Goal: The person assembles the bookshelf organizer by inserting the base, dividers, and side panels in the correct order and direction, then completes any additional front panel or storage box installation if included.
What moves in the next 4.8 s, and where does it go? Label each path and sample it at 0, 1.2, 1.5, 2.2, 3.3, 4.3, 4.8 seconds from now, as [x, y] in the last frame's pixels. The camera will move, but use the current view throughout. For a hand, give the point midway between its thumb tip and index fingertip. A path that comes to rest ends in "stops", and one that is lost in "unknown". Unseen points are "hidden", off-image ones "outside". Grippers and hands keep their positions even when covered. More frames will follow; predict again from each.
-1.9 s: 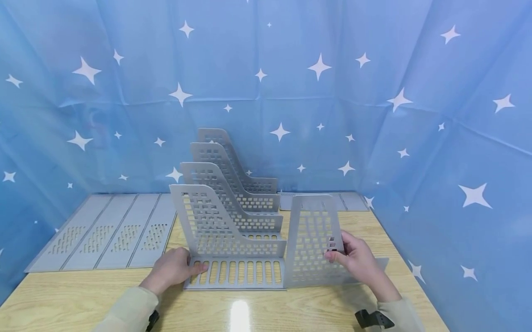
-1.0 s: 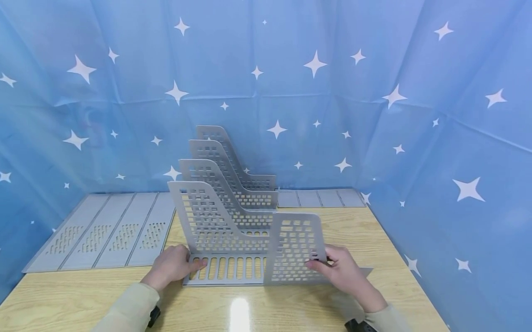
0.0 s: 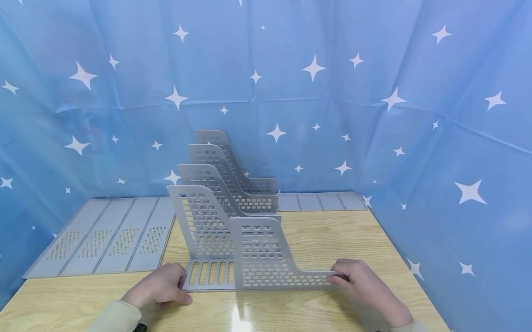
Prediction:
gray perforated side panel: [266, 262] [206, 263] [203, 263] [207, 269] [196, 270] [327, 279] [340, 279]
gray organizer base with dividers: [229, 214] [229, 214] [229, 214] [229, 214] [218, 211] [338, 218] [348, 219]
large gray grooved back panel: [108, 235] [108, 235] [108, 235] [108, 235] [108, 235] [111, 235] [155, 244]
left hand: [191, 299] [199, 295] [201, 291] [198, 193] [138, 206] [155, 245] [192, 252]
right hand: [337, 284] [285, 287] [283, 286] [297, 253] [273, 218] [378, 205] [394, 205]

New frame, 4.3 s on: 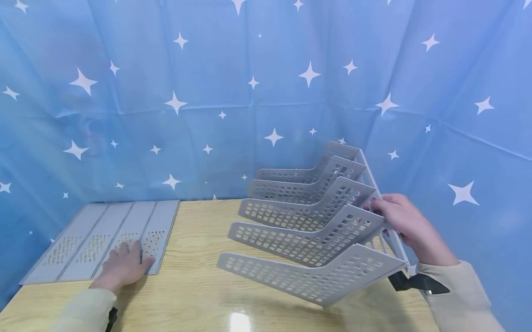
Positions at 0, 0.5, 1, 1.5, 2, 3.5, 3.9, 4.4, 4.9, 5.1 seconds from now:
gray perforated side panel: [324, 280] [337, 280] [350, 280] [350, 281] [353, 293] [346, 268] [345, 267] [347, 271] [344, 267] [348, 255]
gray organizer base with dividers: [334, 219] [346, 220] [353, 221] [353, 221] [338, 228] [322, 216] [325, 217] [326, 218] [324, 215] [322, 215]
large gray grooved back panel: [110, 238] [153, 247] [174, 251] [180, 249] [203, 245] [207, 237] stops
left hand: [153, 249] [190, 255] [177, 254] [188, 254] [226, 265] [212, 251] [211, 251] [211, 251] [211, 252] [220, 256]
right hand: [374, 207] [390, 206] [397, 206] [396, 207] [381, 206] [280, 269] [294, 273] [296, 279] [295, 278] [287, 266]

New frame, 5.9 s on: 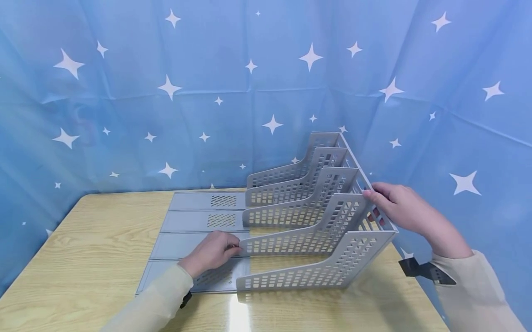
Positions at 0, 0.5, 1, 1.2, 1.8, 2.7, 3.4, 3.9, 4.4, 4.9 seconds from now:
gray perforated side panel: [332, 269] [334, 270] [337, 280] [338, 281] [338, 280] [347, 298] [346, 298] [349, 302] stops
gray organizer base with dividers: [324, 209] [325, 209] [324, 216] [325, 216] [325, 218] [326, 227] [326, 227] [327, 231] stops
large gray grooved back panel: [202, 232] [202, 232] [201, 239] [196, 236] [195, 239] [204, 254] [207, 254] [208, 256] [211, 257] [207, 257]
left hand: [244, 254] [246, 256] [243, 265] [242, 245] [245, 234] [244, 223] [242, 220] [241, 216] [244, 201] [230, 199]
right hand: [374, 199] [371, 199] [374, 207] [375, 201] [365, 192] [367, 198] [362, 193] [363, 195] stops

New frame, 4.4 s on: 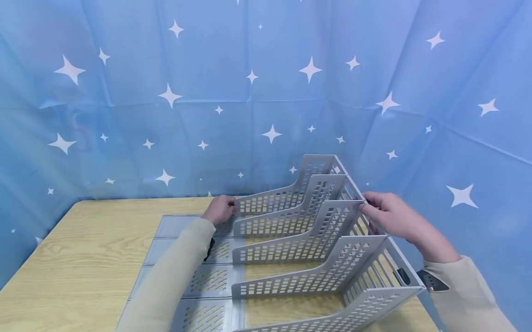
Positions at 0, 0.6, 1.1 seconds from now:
large gray grooved back panel: [205, 267] [201, 268] [189, 267]
left hand: [242, 210] [227, 208] [165, 251]

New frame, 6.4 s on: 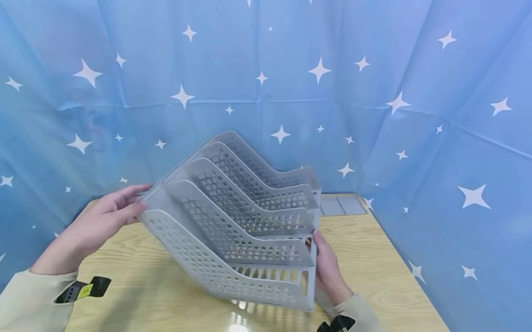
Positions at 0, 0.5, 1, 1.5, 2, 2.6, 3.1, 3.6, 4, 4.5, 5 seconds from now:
gray perforated side panel: hidden [183, 267] [173, 263] [163, 266] [159, 257] [166, 250] [164, 251] [164, 252] [164, 250] stops
large gray grooved back panel: hidden [195, 189] [205, 183] [206, 185] [217, 188] [232, 190] [230, 190] [228, 191] [229, 190] [232, 190] [235, 190]

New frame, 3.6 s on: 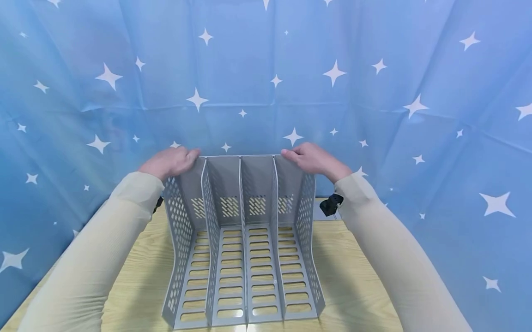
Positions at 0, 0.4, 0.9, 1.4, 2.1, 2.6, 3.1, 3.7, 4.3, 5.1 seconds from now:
left hand: [202, 150] [202, 150] [207, 151] [212, 154] [229, 159] [240, 167] [238, 171] [237, 171] [238, 157] [195, 163]
right hand: [298, 158] [294, 154] [293, 153] [295, 156] [289, 156] [275, 162] [269, 162] [270, 169] [269, 169] [313, 160]

